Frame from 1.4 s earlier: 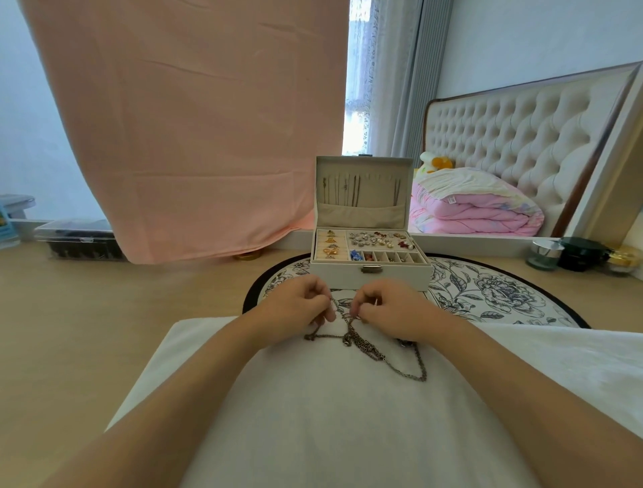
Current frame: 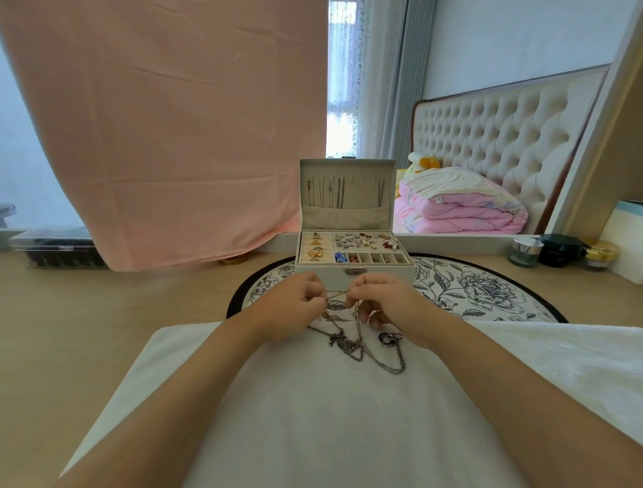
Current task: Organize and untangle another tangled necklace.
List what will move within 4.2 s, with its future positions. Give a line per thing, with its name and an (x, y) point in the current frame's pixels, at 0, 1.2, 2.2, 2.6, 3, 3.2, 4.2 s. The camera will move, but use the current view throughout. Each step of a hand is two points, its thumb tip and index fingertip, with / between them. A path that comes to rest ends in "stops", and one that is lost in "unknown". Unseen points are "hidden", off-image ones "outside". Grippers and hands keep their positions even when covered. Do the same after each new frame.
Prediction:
thin gold necklace with gold pendant: (354, 308) (315, 327) (371, 307) (356, 300) (317, 283) (268, 291) (259, 315)
dark bronze chain necklace: (344, 340) (343, 342) (340, 339) (335, 346) (335, 346) (335, 346) (331, 335)
left hand: (325, 301)/(323, 313) (342, 289)/(346, 295) (322, 304)/(325, 307) (339, 298)/(339, 254) (276, 272)/(290, 278) (258, 286)/(266, 290) (338, 287)/(343, 294)
right hand: (350, 292)/(351, 300) (329, 311)/(319, 292) (358, 282)/(373, 303) (345, 273)/(339, 293) (352, 300)/(343, 285) (357, 299)/(346, 291) (356, 289)/(353, 300)

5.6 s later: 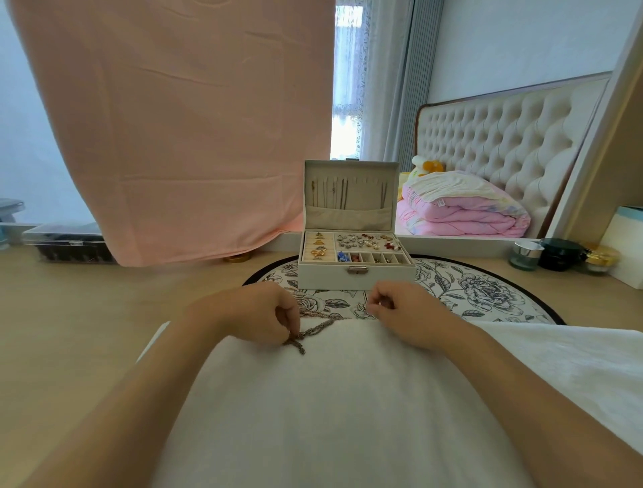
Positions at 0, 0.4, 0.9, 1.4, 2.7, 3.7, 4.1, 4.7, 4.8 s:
silver necklace with dark ring pendant: hidden hidden hidden hidden (410, 324) (386, 307) (419, 295) hidden hidden
dark bronze chain necklace: (307, 332) (316, 329) (310, 327) (308, 331) (327, 336) (321, 331) (321, 332) (335, 314) (336, 312)
left hand: (284, 331)/(299, 333) (305, 342)/(304, 334) (295, 318)/(306, 323) (303, 339)/(301, 337) (393, 305)/(392, 311) (385, 288)/(389, 294) (370, 297)/(377, 305) (344, 298)/(340, 306) (344, 296)/(339, 303)
right hand: (369, 306)/(371, 313) (334, 322)/(315, 308) (341, 318)/(329, 305) (323, 312)/(319, 315) (396, 298)/(397, 307) (391, 300)/(373, 296) (414, 277)/(405, 283) (406, 297)/(421, 309) (405, 298)/(415, 305)

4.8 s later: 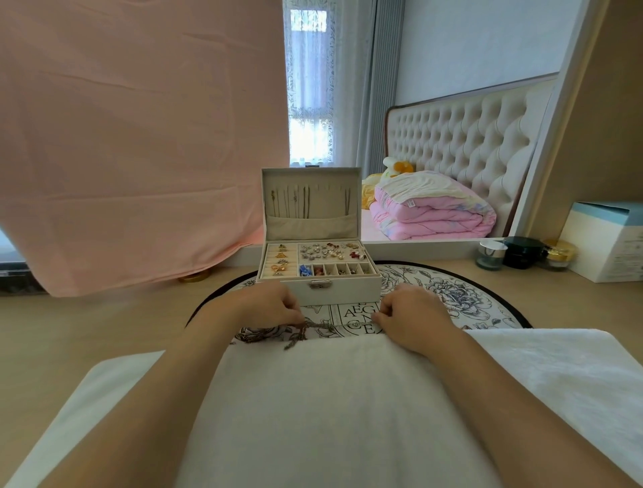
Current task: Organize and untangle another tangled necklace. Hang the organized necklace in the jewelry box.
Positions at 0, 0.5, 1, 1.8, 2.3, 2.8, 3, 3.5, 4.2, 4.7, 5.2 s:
thin gold necklace with gold pendant: (226, 338) (226, 338) (226, 338) (226, 338) (226, 338) (226, 338) (238, 329) (236, 302) (266, 277) (305, 206) (312, 207)
dark bronze chain necklace: (298, 332) (324, 305) (316, 305) (314, 330) (314, 383) (320, 383) stops
left hand: (305, 314)/(301, 322) (313, 277)/(313, 292) (268, 294)/(267, 304) (311, 315)/(317, 321) (303, 357)/(307, 361) (251, 326)/(256, 321) (267, 331)/(270, 323) (256, 287)/(260, 293) (257, 258)/(257, 276) (293, 182)/(289, 196) (305, 177)/(299, 196)
right hand: (371, 311)/(381, 318) (341, 299)/(338, 310) (376, 276)/(375, 297) (328, 295)/(339, 318) (328, 367)/(334, 369) (274, 326)/(265, 324) (268, 332)/(270, 333) (271, 269)/(278, 309) (301, 246)/(298, 263) (323, 171)/(321, 179) (320, 170)/(328, 175)

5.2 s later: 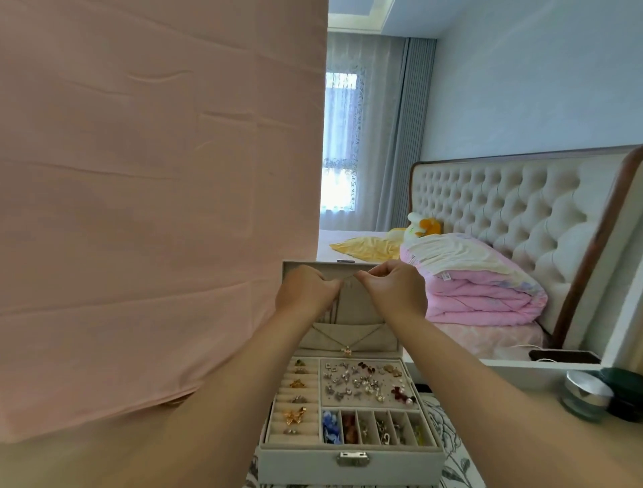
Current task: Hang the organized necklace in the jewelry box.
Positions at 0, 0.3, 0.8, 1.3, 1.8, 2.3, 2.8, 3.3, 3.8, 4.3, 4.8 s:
thin gold necklace with gold pendant: (348, 340) (347, 342) (342, 313) (349, 323) (346, 327) (348, 309) (348, 305) stops
left hand: (337, 278)/(328, 302) (339, 281)/(332, 301) (341, 312)/(347, 314) (347, 328)/(356, 315) (350, 324)/(358, 331) (333, 327)/(335, 311) (337, 329)/(335, 321) (356, 338)/(355, 328) outside outside outside
right hand: (357, 270)/(367, 277) (355, 280)/(363, 289) (329, 336)/(325, 335) (344, 316)/(358, 332) (348, 352)/(348, 354) (350, 291)/(348, 301) (345, 320)/(346, 322) (364, 350)/(356, 337) outside outside outside

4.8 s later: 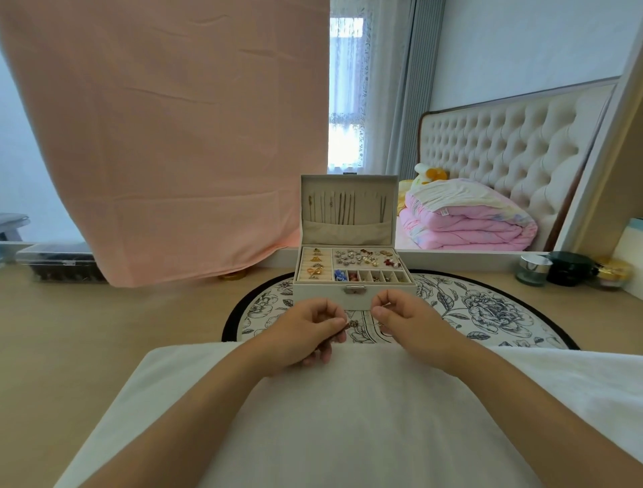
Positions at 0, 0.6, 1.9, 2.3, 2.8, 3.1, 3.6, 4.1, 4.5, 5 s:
silver necklace with dark ring pendant: hidden hidden hidden hidden (379, 331) (373, 331) (365, 332) (375, 303) (371, 274) (393, 240)
dark bronze chain necklace: (352, 324) (349, 357) (359, 333) (351, 298) (333, 304) (288, 308) hidden hidden hidden hidden
left hand: (343, 319)/(346, 324) (333, 356)/(336, 341) (330, 295)/(325, 312) (322, 297)/(310, 309) (279, 294)/(281, 314) (275, 302)/(288, 293) (337, 334)/(338, 331) (369, 303)/(372, 285) (346, 244)/(342, 262) (343, 174)/(338, 187)
right hand: (376, 310)/(373, 318) (377, 357)/(368, 354) (357, 317)/(362, 308) (382, 294)/(379, 296) (362, 293)/(356, 285) (355, 332)/(350, 328) (377, 292)/(371, 301) (369, 282)/(364, 286) (391, 255)/(389, 260) (400, 184)/(392, 197)

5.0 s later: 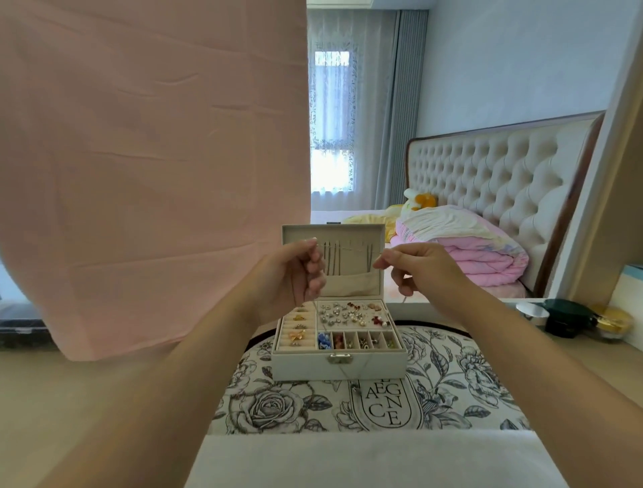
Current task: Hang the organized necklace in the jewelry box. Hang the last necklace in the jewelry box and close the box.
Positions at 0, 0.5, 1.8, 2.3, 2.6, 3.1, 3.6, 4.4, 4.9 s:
silver necklace with dark ring pendant: (377, 317) (341, 294) (351, 276) (361, 280) (359, 282) (357, 283) (353, 273) (347, 258) (347, 258)
left hand: (320, 246)/(315, 261) (335, 222)/(330, 192) (335, 217)/(337, 217) (339, 236)/(339, 251) (343, 250)/(341, 263) (331, 266)/(335, 261) (333, 279)/(333, 271) (334, 280)/(336, 273) (328, 283)/(334, 268)
right hand: (383, 250)/(375, 265) (369, 260)/(356, 263) (351, 219)/(348, 225) (354, 231)/(359, 238) (354, 247)/(358, 253) (360, 280)/(369, 284) (357, 286)/(369, 291) (343, 271)/(351, 277) (339, 276)/(333, 274)

